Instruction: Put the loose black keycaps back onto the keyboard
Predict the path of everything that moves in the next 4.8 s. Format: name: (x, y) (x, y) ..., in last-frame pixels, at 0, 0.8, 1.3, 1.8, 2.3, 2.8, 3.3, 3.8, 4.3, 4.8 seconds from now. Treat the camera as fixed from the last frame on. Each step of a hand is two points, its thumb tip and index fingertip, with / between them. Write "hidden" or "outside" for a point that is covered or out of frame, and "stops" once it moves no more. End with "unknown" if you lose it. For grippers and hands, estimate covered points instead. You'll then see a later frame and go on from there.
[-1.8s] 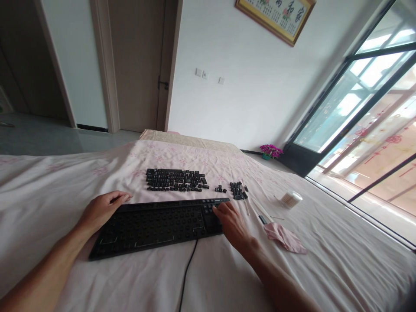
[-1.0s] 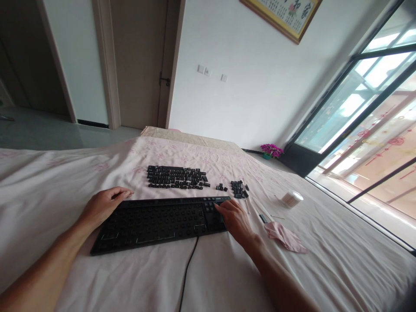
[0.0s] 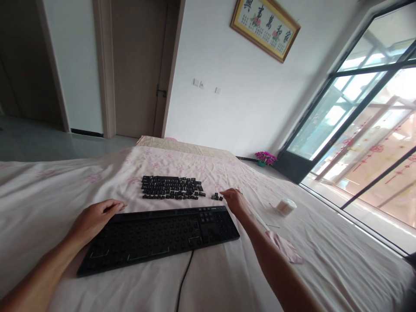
black keycap: (216, 195) (215, 192) (211, 221) (210, 227) stops
right hand: (225, 196)/(220, 193) (217, 193)/(216, 192) (213, 220)/(210, 219) (211, 231)/(209, 232) (210, 230)/(209, 232) (210, 231)/(211, 235) (216, 233)/(208, 232) (213, 231)/(207, 232) (212, 230)/(209, 226) (212, 231)/(209, 229)

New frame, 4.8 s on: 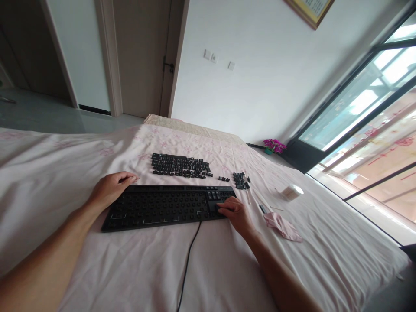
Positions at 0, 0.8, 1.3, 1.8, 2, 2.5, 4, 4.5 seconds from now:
black keycap: (220, 179) (220, 179) (220, 179) (220, 179) (220, 179) (221, 177) (215, 209) (214, 209)
right hand: (219, 207)/(217, 205) (219, 208)/(216, 209) (219, 208)/(215, 208) (230, 218)/(215, 207) (227, 210)/(215, 205) (224, 178)/(221, 178) (217, 212)/(215, 212) (216, 212)/(215, 218)

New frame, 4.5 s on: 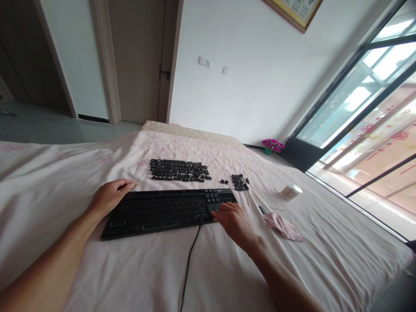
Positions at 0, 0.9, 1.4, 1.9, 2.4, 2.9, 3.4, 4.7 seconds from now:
black keycap: (222, 181) (222, 181) (222, 181) (222, 181) (222, 181) (222, 181) (224, 181) (220, 213)
right hand: (214, 215)/(214, 221) (217, 215)/(212, 213) (219, 216)/(214, 213) (217, 216)/(212, 215) (222, 220)/(210, 215) (226, 209)/(216, 206) (224, 181)/(223, 181) (221, 216)/(218, 215)

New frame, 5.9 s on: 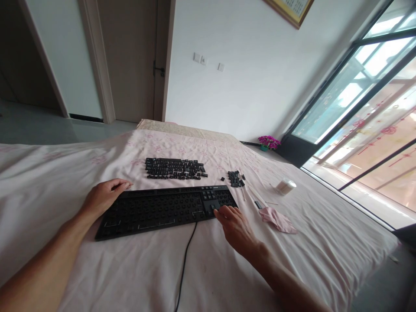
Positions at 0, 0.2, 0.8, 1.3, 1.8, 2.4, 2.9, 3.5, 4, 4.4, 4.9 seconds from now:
black keycap: (222, 179) (222, 179) (222, 179) (223, 178) (219, 188) (218, 209) stops
right hand: (221, 217)/(214, 213) (222, 220)/(214, 215) (228, 181)/(225, 179) (224, 179)/(222, 178) (223, 188)/(218, 187) (221, 211)/(217, 212) (222, 211)/(216, 214) (227, 210)/(217, 212) (237, 171)/(234, 170) unknown

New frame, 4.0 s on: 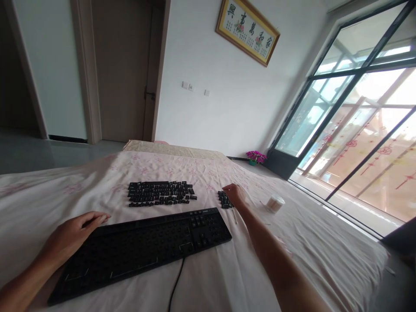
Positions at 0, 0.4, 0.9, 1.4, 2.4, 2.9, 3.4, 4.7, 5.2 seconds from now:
black keycap: hidden hidden (208, 195) (207, 196) (206, 214) (206, 214) (210, 217) stops

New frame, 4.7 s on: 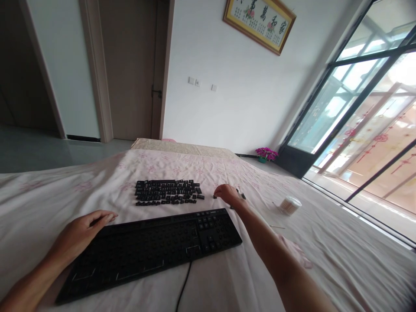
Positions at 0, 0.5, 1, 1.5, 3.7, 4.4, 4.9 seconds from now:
black keycap: (215, 196) (217, 198) (221, 213) (220, 217) stops
black keycap: hidden hidden hidden hidden (214, 196) (218, 204) (224, 216)
right hand: (217, 195)/(216, 195) (218, 197)/(215, 195) (223, 215)/(219, 213) (220, 217)/(219, 218) (216, 195)/(214, 195) (220, 205)/(217, 203) (225, 216)/(221, 216)

